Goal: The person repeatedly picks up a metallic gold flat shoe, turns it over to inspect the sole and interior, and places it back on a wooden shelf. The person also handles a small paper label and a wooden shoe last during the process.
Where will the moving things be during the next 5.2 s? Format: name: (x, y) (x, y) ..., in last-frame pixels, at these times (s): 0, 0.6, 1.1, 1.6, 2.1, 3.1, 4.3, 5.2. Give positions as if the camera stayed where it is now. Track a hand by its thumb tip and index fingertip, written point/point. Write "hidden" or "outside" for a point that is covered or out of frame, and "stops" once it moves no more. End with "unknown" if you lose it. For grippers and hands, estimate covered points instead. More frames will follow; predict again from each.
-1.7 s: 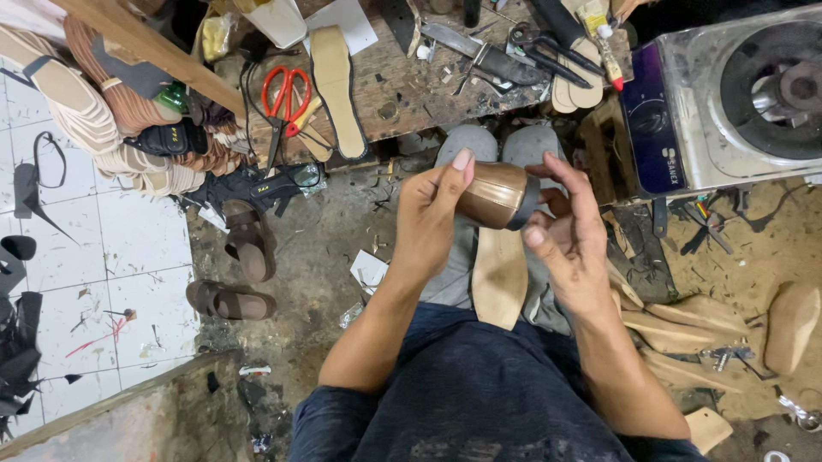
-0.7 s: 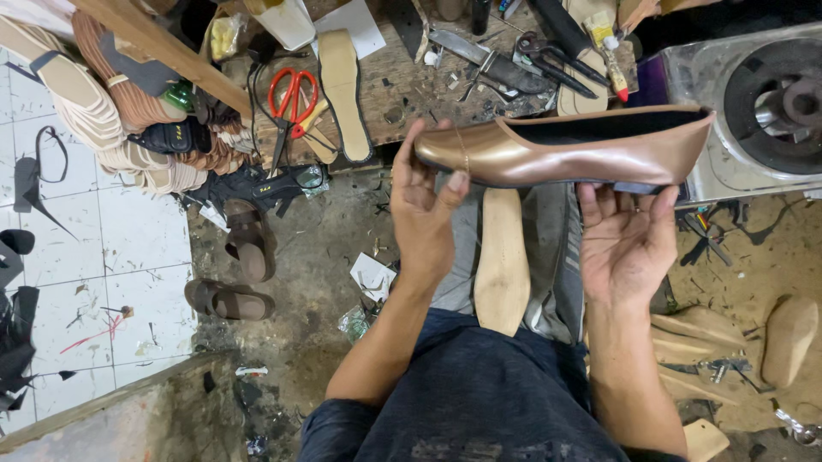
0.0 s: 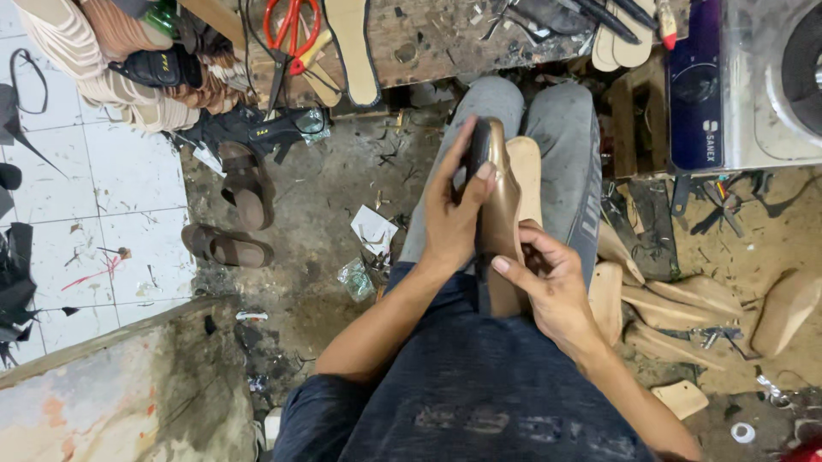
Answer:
metallic gold flat shoe: (496, 218) (492, 233) (513, 190) (525, 210) (528, 220) (553, 192) (796, 185) (747, 180)
left hand: (486, 168)/(472, 121) (475, 181)/(469, 148) (445, 154)/(489, 75) (454, 163)/(560, 145) (481, 158)/(572, 152) (605, 205)/(586, 124) outside outside
right hand: (497, 263)/(499, 247) (492, 291)/(492, 286) (529, 291)/(511, 239) (516, 259)/(543, 212) (514, 282)/(525, 237) (504, 261)/(515, 228) (708, 249)/(805, 209) (683, 245)/(731, 189)

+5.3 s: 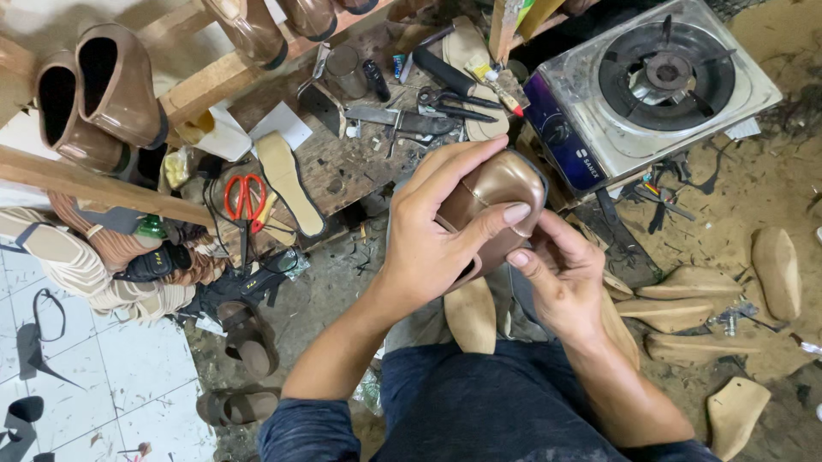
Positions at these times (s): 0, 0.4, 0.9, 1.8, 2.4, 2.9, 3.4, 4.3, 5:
metallic gold flat shoe: (495, 203) (488, 204) (483, 209) (465, 213) (461, 213) (462, 228) (445, 234) (179, 72) (166, 74)
wooden shoe last: (470, 314) (470, 314) (470, 314) (470, 314) (470, 314) (470, 314) (470, 314) (470, 314) (440, 278)
left hand: (519, 212)/(498, 140) (501, 221)/(492, 155) (494, 229)/(486, 165) (470, 229)/(453, 167) (479, 239)/(456, 157) (458, 262)/(428, 164) (446, 295)/(432, 238) (181, 122)/(166, 129) (415, 235)/(417, 225)
right hand: (511, 254)/(524, 208) (505, 252)/(522, 208) (499, 246)/(512, 206) (478, 253)/(492, 212) (465, 268)/(483, 224) (468, 273)/(490, 191) (457, 260)/(456, 196) (444, 237)/(435, 219) (423, 306)/(423, 237)

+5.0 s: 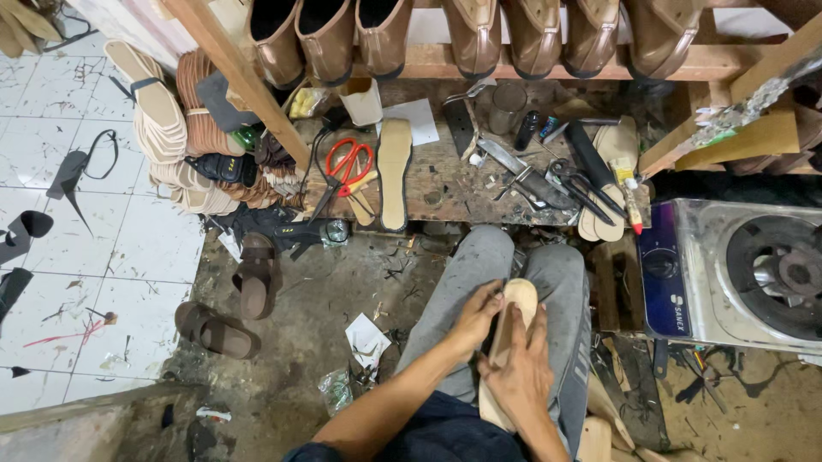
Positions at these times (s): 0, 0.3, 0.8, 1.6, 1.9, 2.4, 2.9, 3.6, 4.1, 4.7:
wooden shoe last: (510, 346) (515, 351) (526, 347) (619, 399) (654, 456) (656, 442) (647, 448) stops
metallic gold flat shoe: (473, 38) (473, 38) (473, 38) (473, 38) (473, 38) (461, 28) (545, 332) (598, 316) (595, 317) (613, 302)
wooden shoe last: (473, 13) (473, 13) (473, 13) (473, 13) (473, 13) outside (554, 299) (624, 258) (619, 261) (646, 257)
left hand: (504, 292)/(505, 281) (505, 283)/(522, 285) (518, 288)/(528, 279) (501, 292)/(506, 276) (450, 101)/(434, 67) (458, 25)/outside (553, 321)/(553, 269) (611, 359)/(631, 289) (609, 370)/(613, 290) (632, 375)/(649, 310)
right hand: (481, 363)/(518, 301) (491, 365)/(525, 304) (505, 354)/(540, 298) (649, 390)/(653, 361) (641, 427)/(655, 418) (645, 429)/(664, 419) (563, 338)/(601, 285) (595, 285)/(634, 249) (574, 294)/(637, 255) (578, 330)/(670, 280)

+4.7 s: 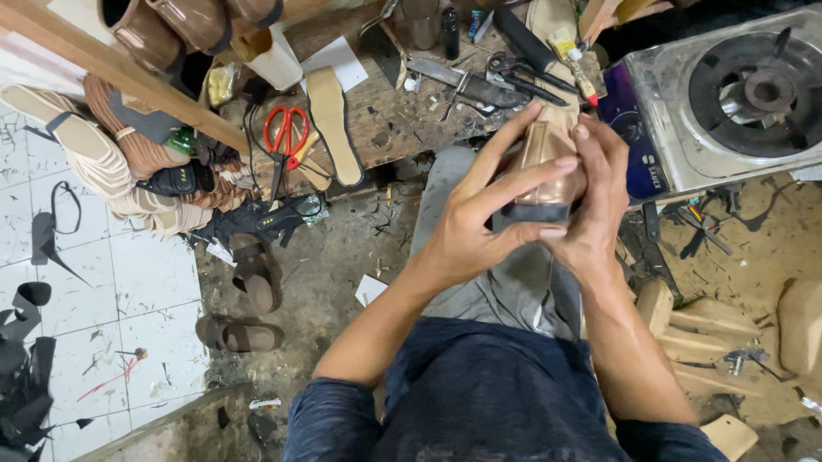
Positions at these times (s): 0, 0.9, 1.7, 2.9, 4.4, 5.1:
metallic gold flat shoe: (542, 177) (558, 172) (530, 253) (502, 264) (502, 278) (498, 276)
wooden shoe last: (555, 118) (553, 122) (501, 235) hidden hidden hidden
left hand: (556, 240)/(553, 170) (499, 226)/(493, 152) (468, 206)/(481, 206) (486, 178)/(490, 180) (490, 183)/(498, 191) (487, 190)/(492, 195)
right hand: (516, 217)/(580, 133) (522, 218)/(614, 121) (515, 230)/(552, 219) (486, 171)/(482, 179) (490, 180)/(487, 194) (489, 191)/(490, 204)

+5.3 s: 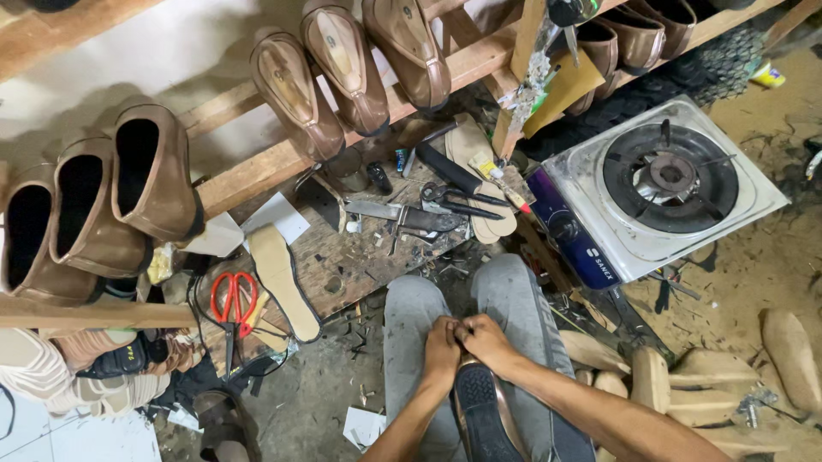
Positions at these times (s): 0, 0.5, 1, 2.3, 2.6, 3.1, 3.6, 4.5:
metallic gold flat shoe: (485, 411) (492, 425) (490, 418) (349, 382) (385, 391) (385, 389) (378, 423) (423, 341)
wooden shoe last: hidden (469, 352) hidden outside outside stops
left hand: (449, 321)/(455, 324) (449, 327)/(464, 322) (434, 317)/(455, 321) (311, 433)/(369, 380) (332, 420)/(391, 362) (319, 388)/(376, 340) (282, 408)/(364, 367) outside/(456, 442)
right hand: (455, 327)/(457, 334) (476, 318)/(481, 328) (520, 428)/(522, 418) outside/(435, 423) outside outside (484, 452)/(439, 426) (482, 459)/(475, 402)

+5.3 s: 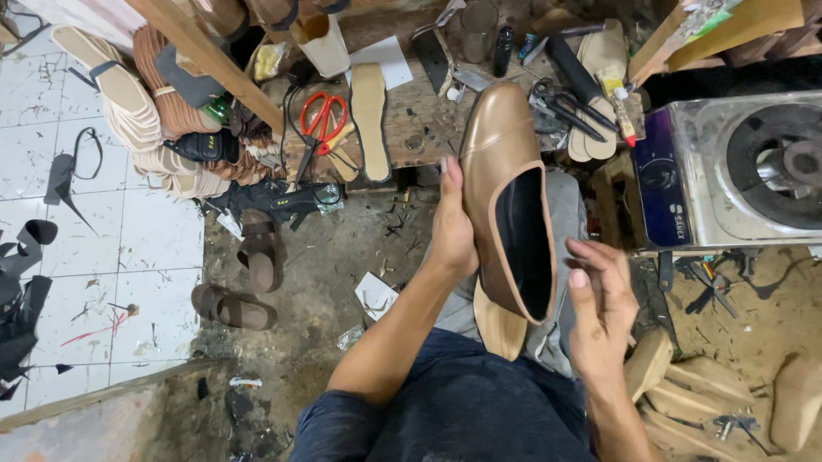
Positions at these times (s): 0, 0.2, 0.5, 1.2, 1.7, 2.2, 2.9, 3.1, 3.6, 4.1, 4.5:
metallic gold flat shoe: (509, 203) (523, 192) (481, 198) (559, 193) (578, 218) (555, 179) (526, 183) (492, 180) (520, 195) (512, 191) (474, 159)
left hand: (445, 173)/(471, 156) (471, 190)/(476, 168) (418, 161)/(448, 152) (516, 225)/(481, 160) (572, 277)/(575, 232) (487, 202)/(437, 142) (441, 180)/(410, 144) (448, 163)/(473, 135) (505, 199)/(494, 147) (491, 193)/(477, 142) (409, 159)/(483, 141)
right hand: (563, 277)/(562, 250) (510, 274)/(521, 256) (496, 298)/(508, 292) (641, 215)/(624, 181) (586, 209)/(557, 199) (660, 211)/(665, 172) (598, 250)/(667, 196) (516, 292)/(563, 222) (506, 264)/(506, 235) (502, 274)/(508, 253) (499, 295)/(506, 275)

